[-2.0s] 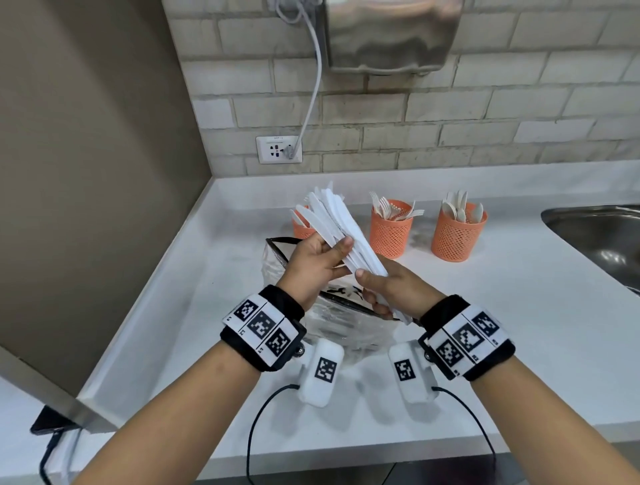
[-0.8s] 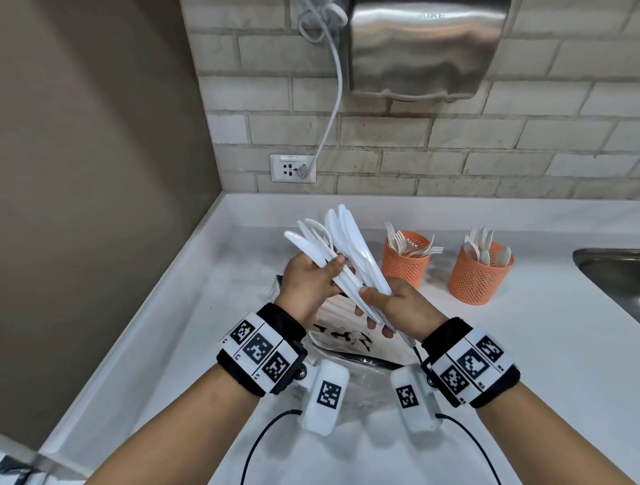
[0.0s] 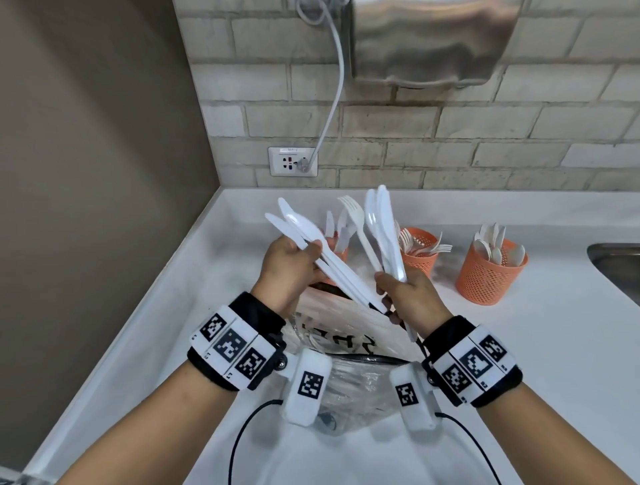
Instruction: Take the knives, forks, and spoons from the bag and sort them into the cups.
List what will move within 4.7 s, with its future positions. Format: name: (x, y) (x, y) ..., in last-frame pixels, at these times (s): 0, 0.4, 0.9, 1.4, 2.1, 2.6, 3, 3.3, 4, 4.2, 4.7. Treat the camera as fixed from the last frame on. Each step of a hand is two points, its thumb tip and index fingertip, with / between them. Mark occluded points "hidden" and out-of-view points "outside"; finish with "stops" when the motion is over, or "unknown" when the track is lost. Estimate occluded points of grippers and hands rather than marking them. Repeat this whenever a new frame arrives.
bundle of white plastic knives: (388, 250) (401, 227) (390, 237) (381, 240) (387, 251) (401, 245) (413, 245) (406, 245) (373, 257) (370, 259) (362, 250)
white plastic fork: (362, 235) (374, 211) (363, 225) (352, 224) (358, 233) (366, 232) (342, 232) (375, 290) (385, 247) stops
left hand: (316, 239)/(327, 236) (279, 160)/(288, 158) (318, 230)/(319, 227) (333, 193)/(349, 193) (365, 220)/(390, 218) (353, 219)/(388, 227) (345, 224)/(362, 236) (382, 267)/(394, 259) (383, 251)/(383, 233) (373, 241)/(376, 223) (358, 232)/(364, 219)
right hand: (377, 273)/(378, 282) (384, 253)/(387, 262) (374, 264)/(377, 271) (362, 266)/(366, 276) (373, 259)/(367, 285) (380, 256)/(380, 271) (386, 258)/(376, 259) (380, 259)/(364, 264) (362, 278)/(366, 272) (370, 267)/(361, 264) (373, 266)/(362, 259)

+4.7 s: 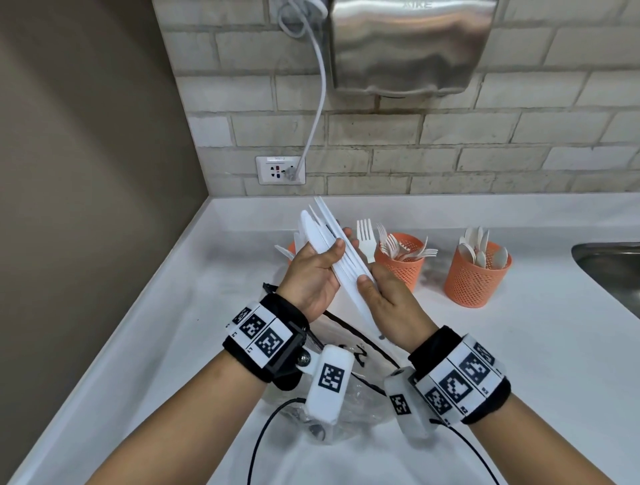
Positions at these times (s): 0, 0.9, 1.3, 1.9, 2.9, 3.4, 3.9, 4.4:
bundle of white plastic knives: (342, 258) (291, 201) (285, 193) (316, 196) (310, 251) stops
white plastic fork: (369, 252) (379, 261) (379, 261) (379, 263) (380, 267) (368, 272) (361, 276) (400, 212)
left hand: (341, 239)/(346, 226) (307, 198)/(305, 193) (296, 196)/(297, 192) (320, 207)/(318, 189) (319, 225)/(317, 215) (349, 215)/(350, 209) (335, 246)/(343, 229) (382, 191)/(399, 179)
right hand: (357, 273)/(346, 266) (377, 280)/(358, 271) (366, 282)/(355, 273) (366, 282)/(357, 274) (370, 286)/(357, 279) (365, 295)/(354, 296) (380, 325)/(382, 319) (402, 362)/(381, 354)

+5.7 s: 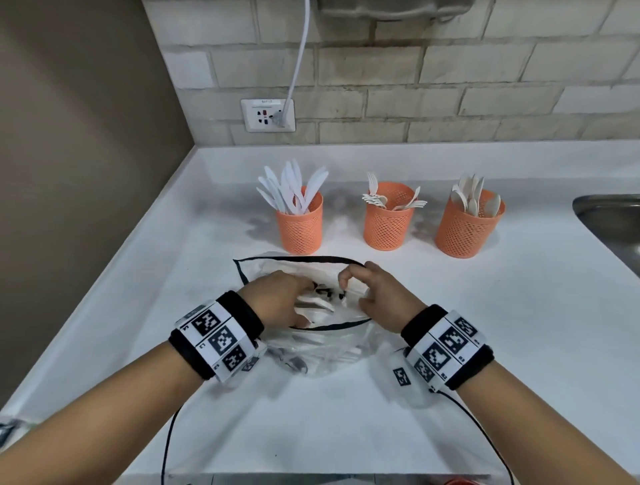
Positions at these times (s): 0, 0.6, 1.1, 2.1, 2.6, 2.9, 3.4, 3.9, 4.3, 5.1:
clear plastic zip bag with black trim: (320, 320) (336, 313) (340, 308) (323, 314) (341, 310) stops
bunch of white plastic forks: hidden (333, 305) (343, 301) (335, 271) (346, 231) (347, 227) (351, 238) (350, 183) (367, 144) (392, 180)
left hand: (306, 323)/(313, 289) (328, 314)/(327, 292) (332, 310)/(336, 294) (329, 273)/(345, 253) (336, 220)/(349, 209) (362, 223)/(355, 211) (355, 231)/(363, 235) (345, 156)/(346, 152) (352, 118)/(351, 110) (399, 167)/(406, 158)
right hand: (368, 299)/(341, 293) (383, 301)/(378, 294) (392, 296)/(376, 276) (333, 289)/(341, 276) (345, 253)/(345, 251) (347, 252)/(345, 266) (359, 246)/(358, 252) (398, 189)/(385, 199) (410, 161)/(404, 148) (388, 208)/(392, 209)

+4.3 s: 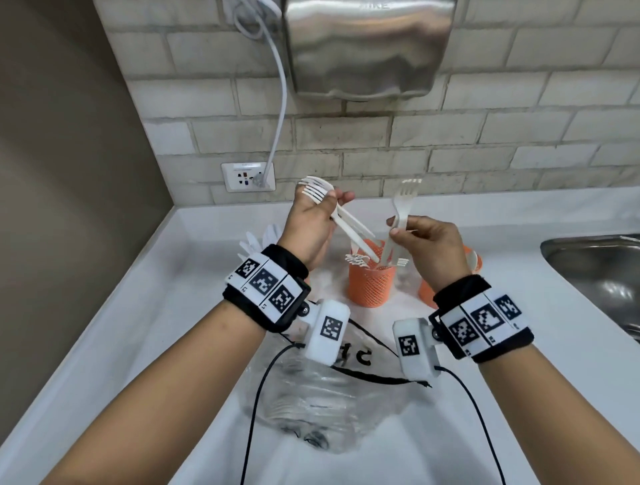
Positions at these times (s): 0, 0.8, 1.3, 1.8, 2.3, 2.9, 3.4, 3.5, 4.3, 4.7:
clear plastic zip bag with black trim: (330, 380) (330, 380) (330, 380) (330, 380) (312, 394) (316, 369) (324, 363) (325, 364) (316, 378) (318, 382)
bunch of white plastic forks: (348, 220) (373, 243) (373, 260) stops
left hand: (331, 191)/(330, 186) (379, 230)/(385, 221) (379, 229)/(383, 208) (341, 359)/(333, 366) (295, 389)/(296, 362) (310, 367)/(316, 333) (312, 365)/(313, 334) (308, 366)/(313, 338) (309, 348)/(313, 336) (315, 363)/(322, 340)
right hand: (389, 229)/(383, 218) (370, 267)/(375, 268) (386, 250)/(386, 233) (375, 297)/(364, 292) (352, 422)/(332, 368) (347, 352)/(333, 342) (370, 356)/(350, 312) (371, 359)/(349, 314) (337, 373)/(318, 338) (329, 362)/(329, 346)

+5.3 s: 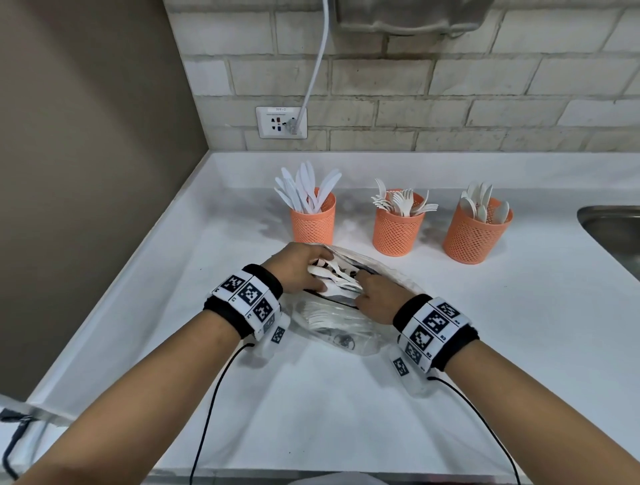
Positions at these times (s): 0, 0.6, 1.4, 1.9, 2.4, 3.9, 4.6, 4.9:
bunch of white plastic forks: (335, 278) (346, 259) (350, 248) (347, 242) (347, 243) (335, 226) (346, 210) (346, 179)
left hand: (326, 286)/(332, 257) (335, 250)/(341, 228) (361, 252)/(361, 227) (349, 238)/(363, 243) (347, 236)/(353, 225) (322, 194)/(334, 179) (343, 197)/(343, 180) (331, 161)/(331, 149)
right hand: (356, 295)/(356, 290) (351, 274)/(346, 262) (356, 267)/(348, 262) (352, 262)/(346, 242) (364, 250)/(352, 236) (342, 225)/(339, 234) (360, 221)/(358, 220) (401, 184)/(386, 184)

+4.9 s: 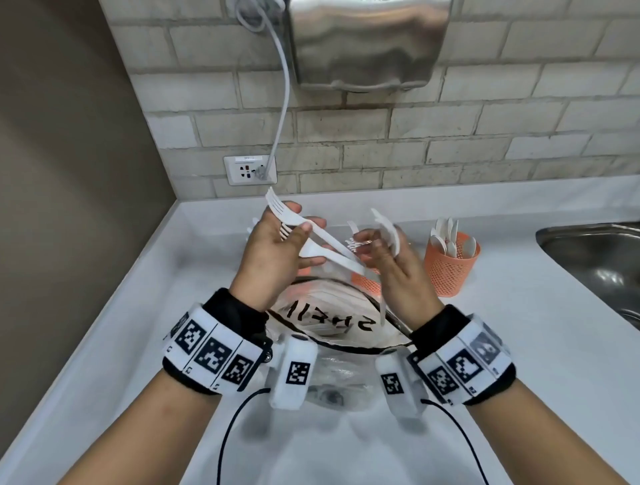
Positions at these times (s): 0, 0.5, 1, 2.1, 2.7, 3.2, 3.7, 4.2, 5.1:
clear plastic zip bag with black trim: (335, 345) (335, 345) (335, 345) (335, 345) (321, 366) (329, 369) (330, 364) (331, 361) (333, 359)
bunch of white plastic forks: (318, 238) (341, 191) (373, 226) (375, 247) stops
left hand: (302, 218)/(301, 207) (329, 186)/(333, 169) (375, 215)/(369, 213) (327, 335)/(329, 340) (293, 370)/(311, 329) (321, 388)/(328, 354) (320, 391)/(321, 357) (324, 386)/(319, 358) (315, 386)/(322, 367)
right hand: (373, 238)/(359, 238) (430, 181)/(425, 184) (384, 224)/(383, 227) (356, 316)/(348, 320) (338, 382)/(335, 354) (343, 406)/(345, 377) (353, 387)/(352, 366) (360, 370)/(356, 363) (359, 385)/(356, 365)

